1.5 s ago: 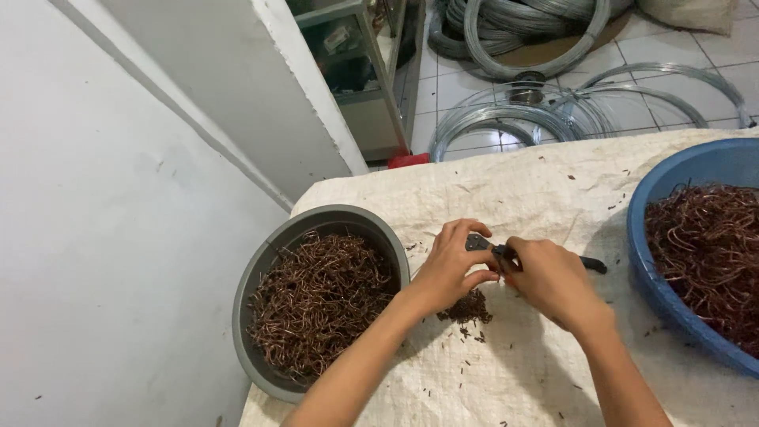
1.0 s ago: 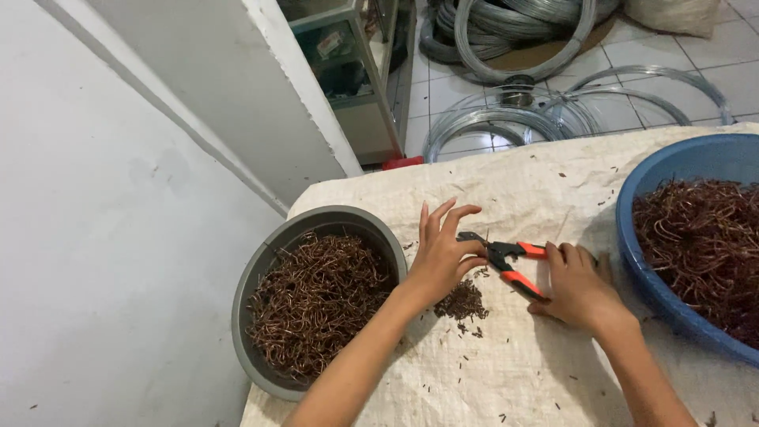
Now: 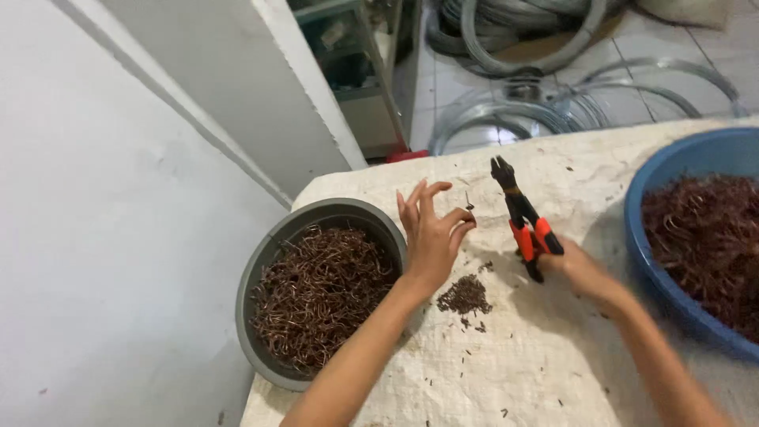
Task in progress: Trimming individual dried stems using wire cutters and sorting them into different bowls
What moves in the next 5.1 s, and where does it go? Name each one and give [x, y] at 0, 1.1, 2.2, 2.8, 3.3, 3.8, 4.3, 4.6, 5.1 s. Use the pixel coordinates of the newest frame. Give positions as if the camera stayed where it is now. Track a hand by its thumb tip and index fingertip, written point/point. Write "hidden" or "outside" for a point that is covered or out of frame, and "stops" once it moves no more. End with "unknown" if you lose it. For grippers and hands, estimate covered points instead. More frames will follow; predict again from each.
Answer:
orange and black wire cutters: [524, 221] [518, 229] [517, 231] [514, 229] [515, 230] [516, 227] [531, 233] [530, 234] [501, 236]
curled brown dried stem: [470, 208] [475, 210] [477, 208] [472, 206] [475, 207] [477, 205] [483, 218] [481, 222] [464, 204]
left hand: [476, 222]/[470, 220] [476, 223]/[468, 221] [481, 223]/[476, 223] [483, 226]/[476, 226] [481, 223]/[477, 223] [485, 223]/[470, 211] [483, 218]/[467, 212] [480, 229]/[480, 237] [461, 202]/[453, 204]
right hand: [538, 265]/[535, 256] [541, 259]/[552, 216] [532, 263]/[544, 230] [530, 261]/[542, 220] [534, 261]/[544, 222] [529, 264]/[544, 231] [545, 261]/[560, 222] [552, 265]/[566, 221] [512, 281]/[516, 236]

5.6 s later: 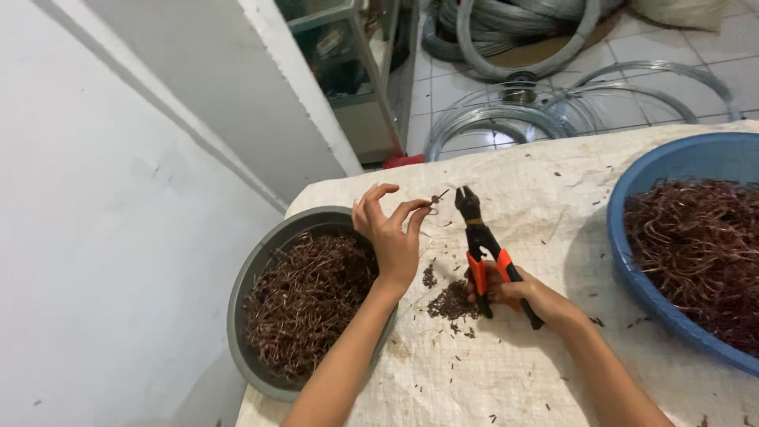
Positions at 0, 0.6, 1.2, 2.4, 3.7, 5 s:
orange and black wire cutters: [484, 244] [532, 239] [485, 262] [475, 251] [496, 245] [489, 244]
curled brown dried stem: [435, 200] [447, 211] [441, 205] [440, 208] [448, 222] [448, 217]
left hand: [433, 206]/[426, 207] [443, 215]/[438, 215] [440, 209]/[437, 209] [436, 208]/[435, 211] [447, 228]/[440, 231] [458, 227]/[451, 235]
right hand: [499, 290]/[479, 264] [504, 274]/[510, 235] [481, 292]/[474, 251] [480, 295]/[476, 252] [515, 278]/[526, 232] [503, 285]/[519, 236]

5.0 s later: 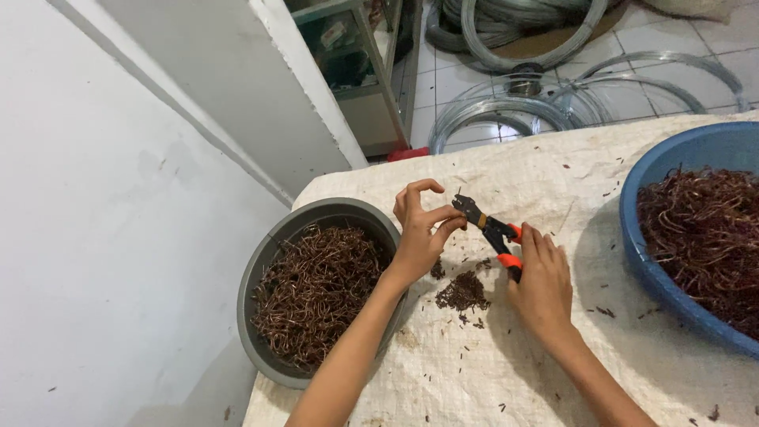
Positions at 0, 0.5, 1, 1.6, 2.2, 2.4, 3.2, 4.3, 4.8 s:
orange and black wire cutters: [498, 235] [506, 236] [511, 235] [514, 237] [502, 229] [493, 227] [506, 258] stops
curled brown dried stem: [458, 208] [464, 210] [471, 214] [474, 212] [460, 217] [452, 218] [564, 213] hidden hidden
left hand: [468, 217]/[460, 225] [474, 221]/[467, 232] [477, 227]/[473, 235] [480, 229]/[477, 234] [463, 221]/[460, 229] [457, 223]/[451, 231] [557, 240]/[553, 230] [698, 270]/[679, 221] [700, 248]/[686, 198]
right hand: [512, 276]/[528, 227] [517, 271]/[530, 227] [520, 266]/[533, 230] [524, 265]/[530, 238] [520, 250]/[527, 236] [515, 249]/[520, 236] [576, 242]/[580, 201] [707, 293]/[729, 215] outside

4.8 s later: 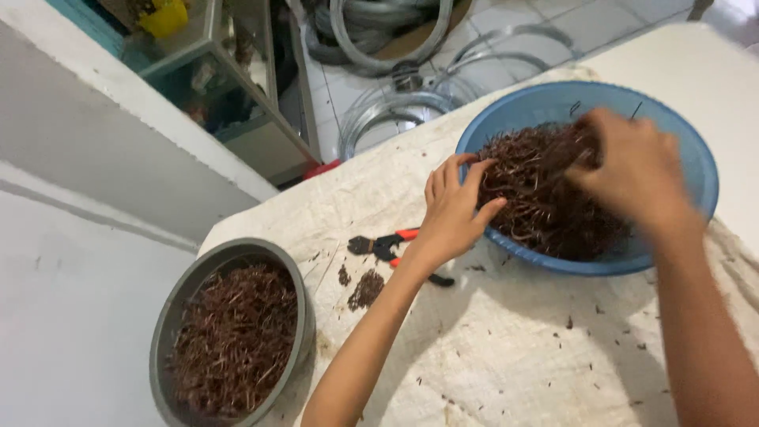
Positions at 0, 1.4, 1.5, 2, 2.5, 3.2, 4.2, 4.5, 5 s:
left hand: [502, 199]/[487, 162] [536, 165]/[522, 132] [529, 169]/[523, 132] [464, 253]/[471, 207] [274, 276]/[271, 263] [221, 314]/[208, 307] [219, 304]/[208, 314] [217, 302]/[208, 316] [210, 300]/[214, 301]
right hand: [571, 174]/[589, 120] [575, 202]/[605, 172] [586, 200]/[618, 174] [491, 214]/[513, 173] [312, 272]/[301, 254] [253, 281]/[241, 265] [237, 292]/[234, 280] [240, 289]/[229, 284] [247, 295]/[238, 280]

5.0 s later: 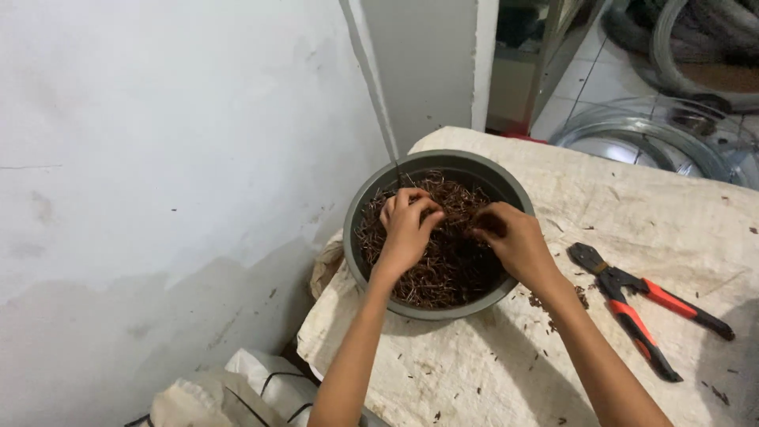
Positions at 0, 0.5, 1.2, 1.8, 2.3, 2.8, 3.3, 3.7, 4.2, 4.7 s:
curled brown dried stem: hidden [519, 233] [637, 278] [632, 276] [650, 275] [643, 280] [640, 285] [643, 287] [646, 289] [652, 291]
left hand: [441, 212]/[438, 213] [487, 210]/[478, 212] [637, 274]/[634, 268] [637, 268]/[631, 265] [644, 273]/[635, 267] [641, 283]/[632, 277] [638, 284]/[629, 280] [639, 286]/[630, 282] [643, 287]/[636, 282] [648, 289]/[642, 284]
right hand: [474, 234]/[478, 216] [520, 226]/[523, 217] [673, 296]/[681, 277] [626, 292]/[625, 284] [659, 286]/[660, 267] [642, 292]/[644, 280] [640, 297]/[642, 284] [645, 298]/[648, 287] [649, 296]/[652, 287] [649, 298]/[647, 293]

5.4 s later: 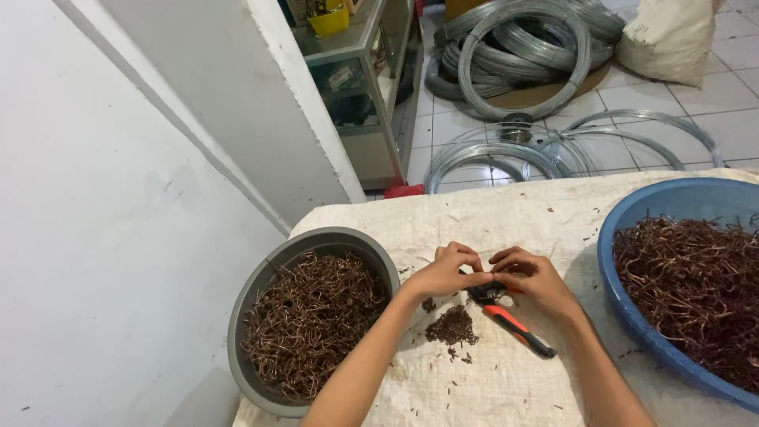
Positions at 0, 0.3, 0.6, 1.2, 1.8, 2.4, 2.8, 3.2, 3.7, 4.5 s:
orange and black wire cutters: [499, 300] [499, 300] [499, 300] [499, 300] [499, 300] [505, 299] [506, 266] [504, 262] [518, 251] [498, 263]
curled brown dried stem: [492, 276] [493, 274] [496, 270] [499, 264] [502, 292] [496, 274] [478, 241] [468, 236] [463, 224] [454, 223]
left hand: [491, 276]/[481, 278] [492, 279]/[487, 273] [493, 279]/[487, 271] [486, 279]/[490, 280] [499, 292]/[497, 289] [494, 267]/[495, 269] [476, 239]/[472, 237] [466, 229]/[466, 229] [454, 218]/[460, 219] [446, 214]/[449, 220]
right hand: [490, 282]/[491, 278] [495, 278]/[495, 274] [501, 273]/[503, 263] [506, 267]/[506, 260] [503, 289]/[513, 276] [504, 330]/[517, 280] [519, 298]/[523, 293] [514, 290]/[522, 297] [526, 294]/[527, 293] [515, 296]/[512, 261]

